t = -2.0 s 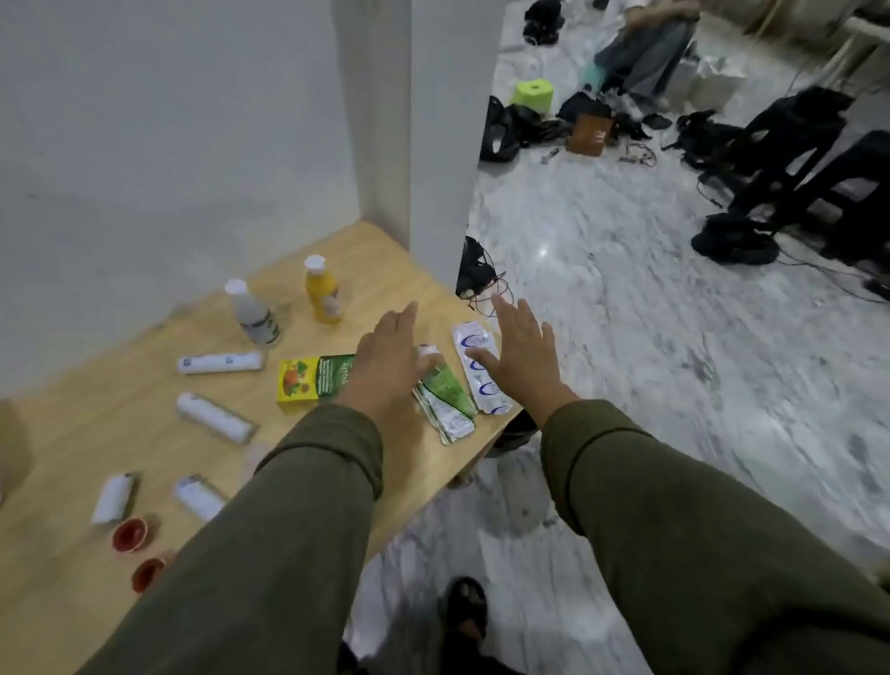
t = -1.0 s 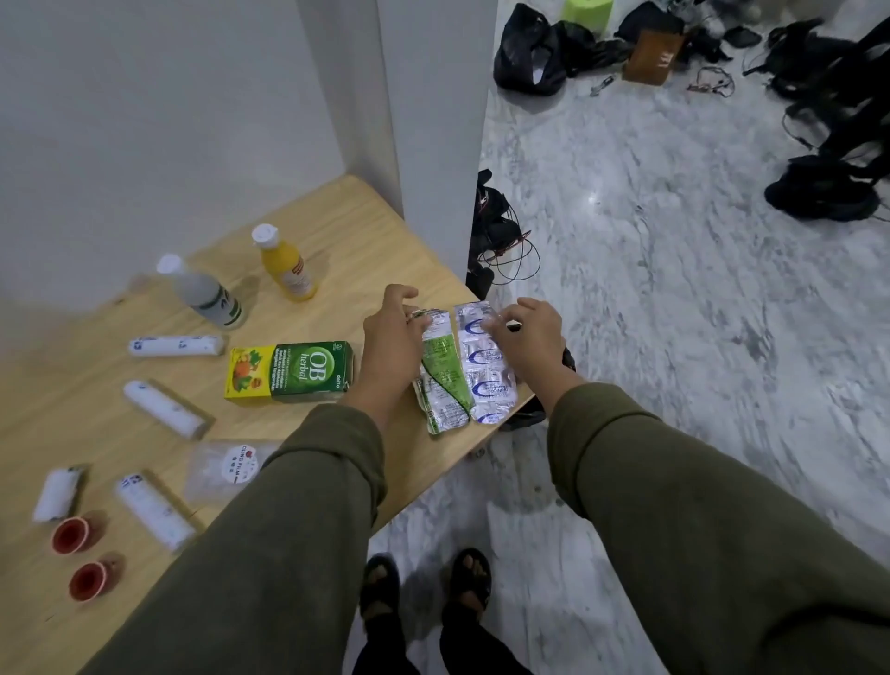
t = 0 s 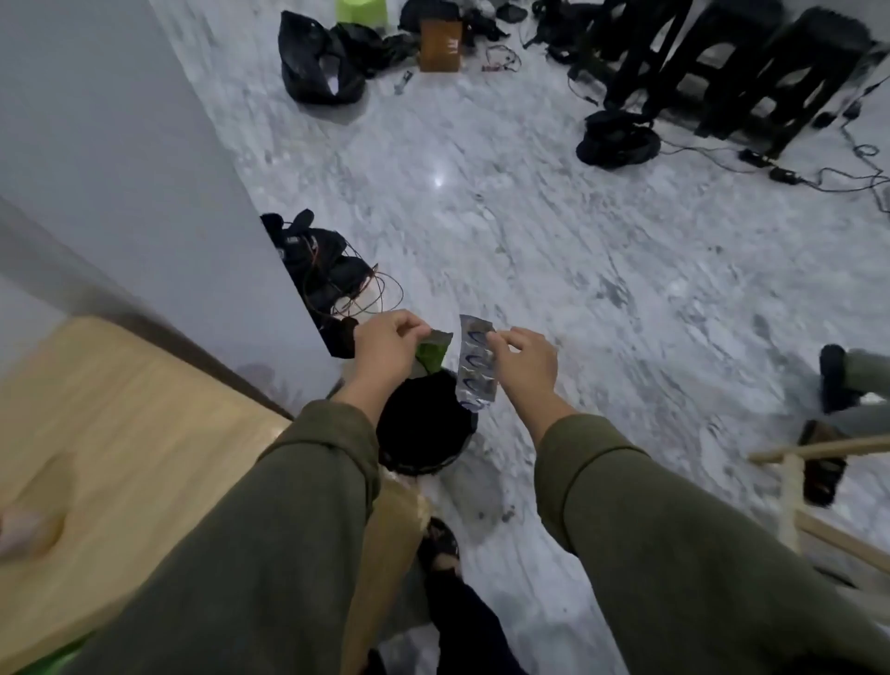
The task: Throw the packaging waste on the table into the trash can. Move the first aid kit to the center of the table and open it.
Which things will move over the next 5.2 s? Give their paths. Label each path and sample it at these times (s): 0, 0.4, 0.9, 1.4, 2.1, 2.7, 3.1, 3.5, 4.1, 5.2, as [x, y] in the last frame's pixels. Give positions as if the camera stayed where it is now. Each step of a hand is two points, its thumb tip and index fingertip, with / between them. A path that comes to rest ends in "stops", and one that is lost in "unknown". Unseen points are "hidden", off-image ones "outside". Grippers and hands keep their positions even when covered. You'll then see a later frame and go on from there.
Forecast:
green and silver foil wrapper: [431, 353] [431, 370] [419, 405] hidden hidden hidden hidden hidden hidden hidden
silver and blue pill strip: [476, 362] [452, 373] [415, 418] hidden hidden hidden hidden hidden hidden hidden
left hand: [424, 327]/[426, 329] [432, 349]/[426, 343] [424, 350]/[380, 280] [357, 425]/[298, 271] unknown
right hand: [490, 331]/[485, 341] [458, 351]/[461, 352] [454, 315]/[471, 309] [439, 377]/[489, 323] outside unknown

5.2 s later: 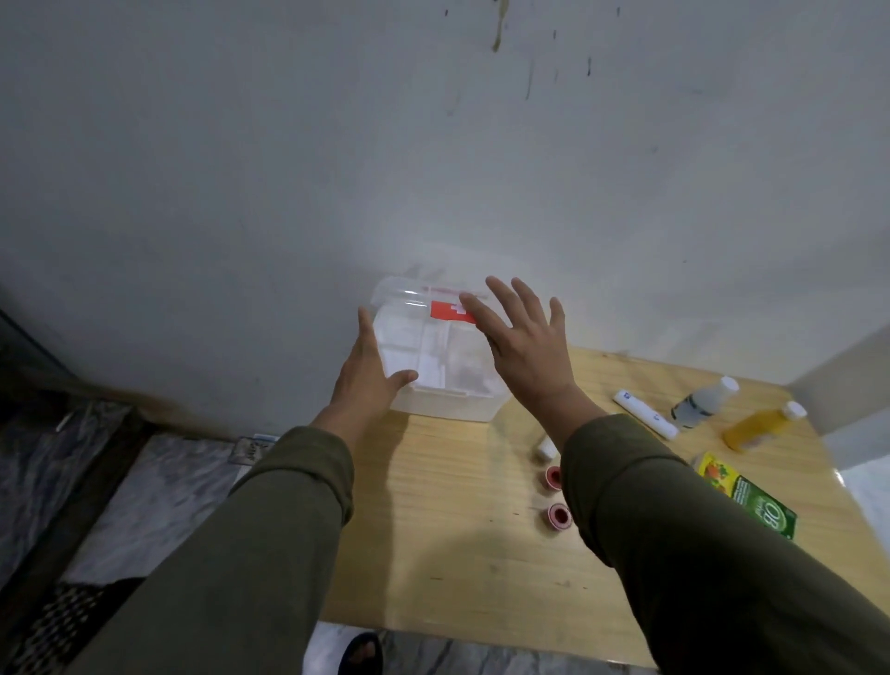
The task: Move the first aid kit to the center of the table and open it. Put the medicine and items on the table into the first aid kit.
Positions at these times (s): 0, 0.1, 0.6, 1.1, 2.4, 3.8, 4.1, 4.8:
green and yellow medicine box: [745, 497] [745, 497] [745, 497] [745, 497] [745, 497] [748, 437] [653, 378] [485, 357]
left hand: [418, 373]/[361, 302] [416, 373]/[362, 305] [416, 379]/[381, 308] [413, 383]/[376, 312] [622, 541]/[602, 434] [647, 533]/[632, 414] [548, 448]/[526, 338] [426, 425]/[417, 323]
right hand: [497, 337]/[473, 293] [498, 318]/[474, 277] [457, 273]/[476, 219] [448, 282]/[472, 219] [705, 489]/[738, 446] [739, 473]/[785, 430] [645, 416]/[687, 367] [484, 374]/[514, 319]

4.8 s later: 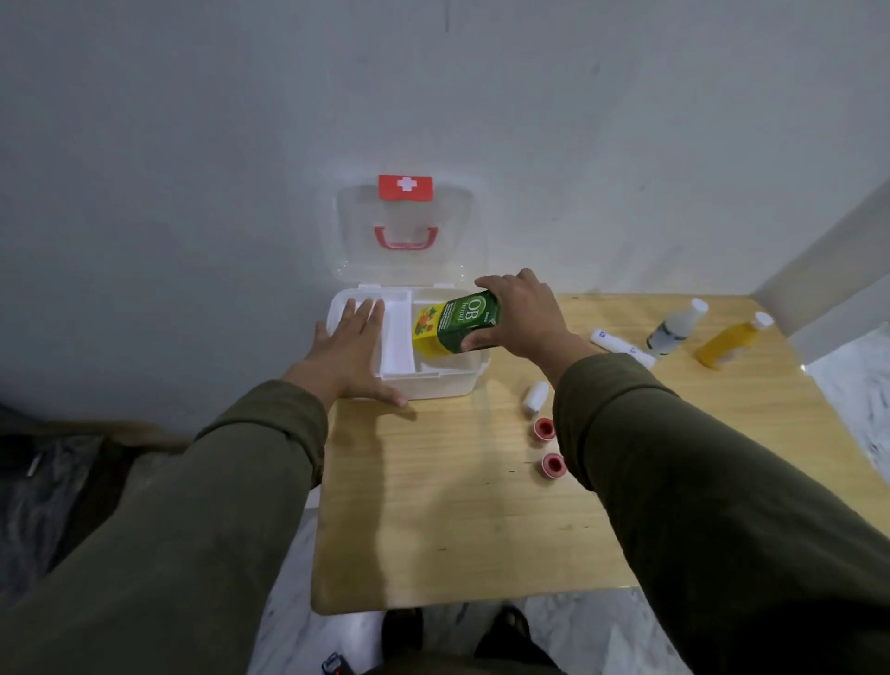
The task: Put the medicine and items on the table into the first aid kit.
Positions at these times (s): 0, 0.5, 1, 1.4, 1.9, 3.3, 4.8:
green and yellow medicine box: [455, 324] [439, 326] [432, 328] [427, 332] stops
left hand: [407, 405]/[378, 301] [408, 413]/[380, 310] [408, 412]/[382, 310] [407, 414]/[384, 311] [408, 414]/[383, 311] [421, 400]/[396, 306] [539, 545]/[493, 446]
right hand: [456, 343]/[478, 279] [436, 345]/[443, 287] [438, 349]/[410, 285] [437, 342]/[406, 299] [422, 304]/[429, 285] [425, 300]/[430, 266] [656, 495]/[675, 442]

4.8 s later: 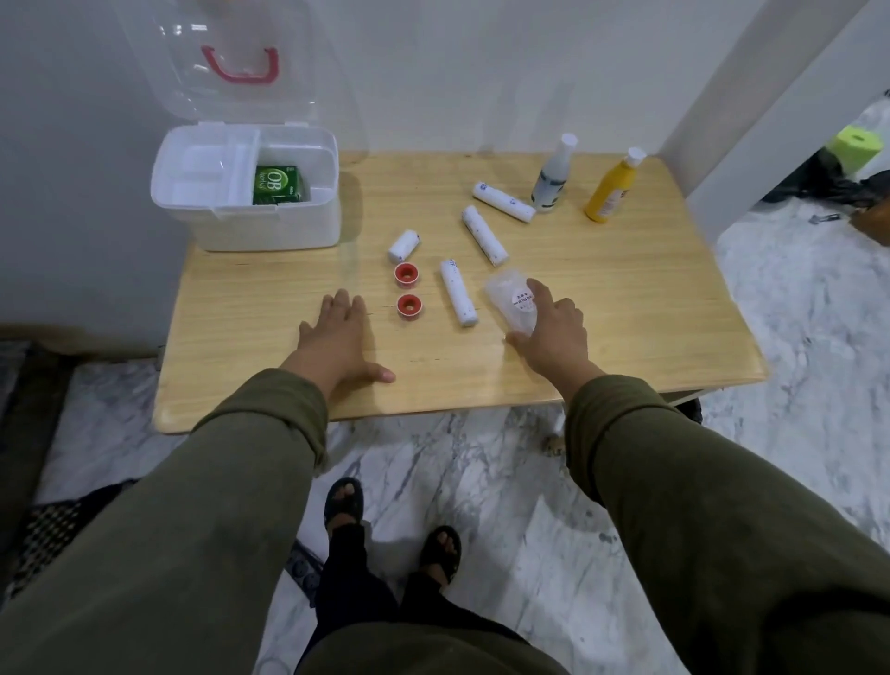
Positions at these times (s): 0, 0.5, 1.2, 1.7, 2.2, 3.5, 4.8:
clear plastic packet with label: [515, 301] [484, 208] [296, 166] [290, 203] [281, 192] hidden [279, 206]
left hand: [392, 378]/[353, 293] [375, 313]/[344, 242] [242, 231]/[189, 128] [255, 240]/[199, 150] [259, 231]/[199, 146] [261, 230]/[200, 144] [558, 171]/[570, 130]
right hand: [509, 330]/[533, 281] [471, 205]/[520, 158] [270, 163]/[307, 102] [261, 212]/[280, 169] [227, 184]/[262, 149] [216, 170]/[247, 137] [624, 180]/[634, 148]

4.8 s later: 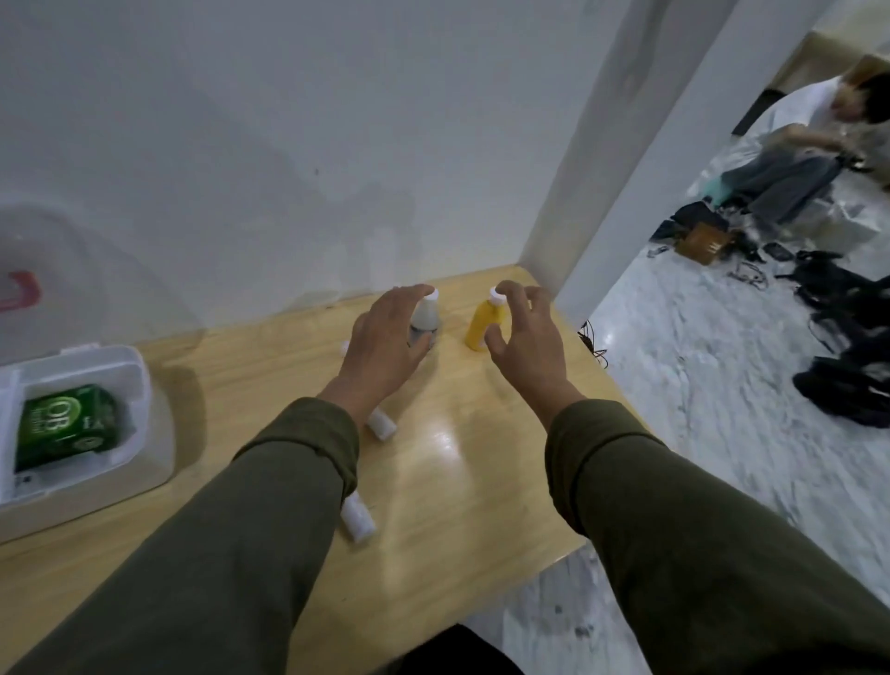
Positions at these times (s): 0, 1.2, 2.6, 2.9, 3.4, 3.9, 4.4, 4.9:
clear bottle with white cap: [424, 317] [378, 300] [54, 382] [58, 376] [85, 380] [97, 378] [98, 370] [98, 362]
yellow bottle with white cap: [485, 320] [440, 303] [78, 400] [92, 404] [103, 408] [114, 417] [119, 405] [119, 405]
left hand: [427, 331]/[428, 287] [380, 268]/[387, 254] [43, 350]/[63, 323] [48, 343]/[59, 318] [75, 362]/[88, 343] [80, 370]/[102, 335] [98, 294]/[121, 270] [321, 369]/[291, 347]
right hand: [496, 328]/[497, 294] [441, 284]/[443, 269] [53, 375]/[62, 349] [72, 387]/[75, 349] [86, 395]/[85, 348] [103, 407]/[106, 372] [215, 357]/[219, 314] [363, 358]/[340, 324]

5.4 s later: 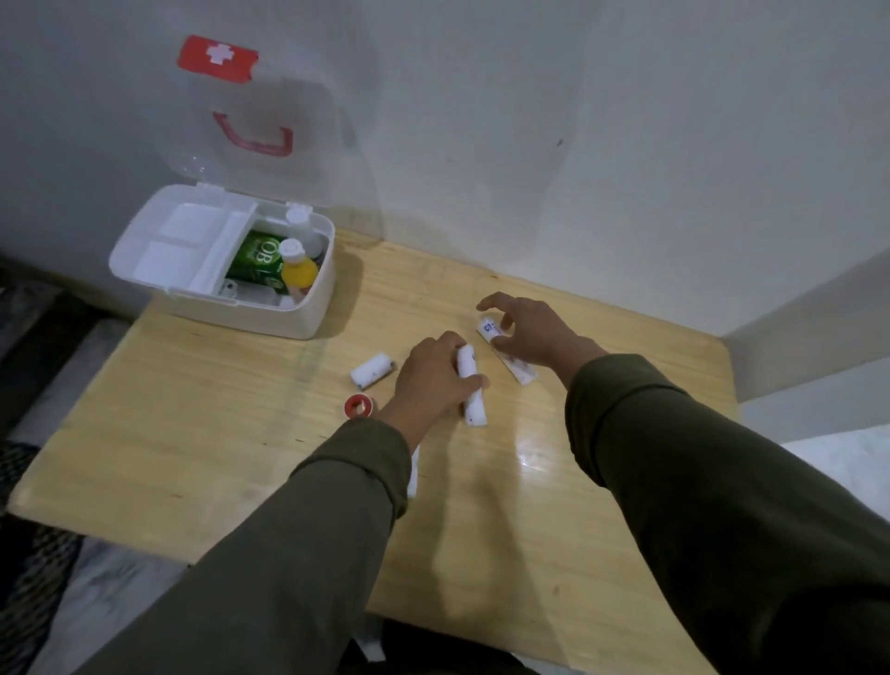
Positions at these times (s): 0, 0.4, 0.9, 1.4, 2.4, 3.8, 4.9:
white wrapped bandage roll: [506, 349] [510, 355] [468, 288] [300, 241] [282, 291] stops
white wrapped bandage roll: [471, 385] [457, 373] [397, 280] [214, 221] [261, 285] stops
left hand: [490, 378]/[465, 347] [469, 360]/[457, 336] [408, 267]/[412, 235] [238, 214]/[231, 170] [253, 284]/[267, 276] [303, 432]/[312, 395] [344, 420]/[353, 391]
right hand: [496, 337]/[480, 306] [493, 343]/[488, 317] [466, 277]/[476, 245] [301, 230]/[323, 192] [286, 296]/[292, 281] [328, 471]/[367, 436] [343, 461]/[372, 446]

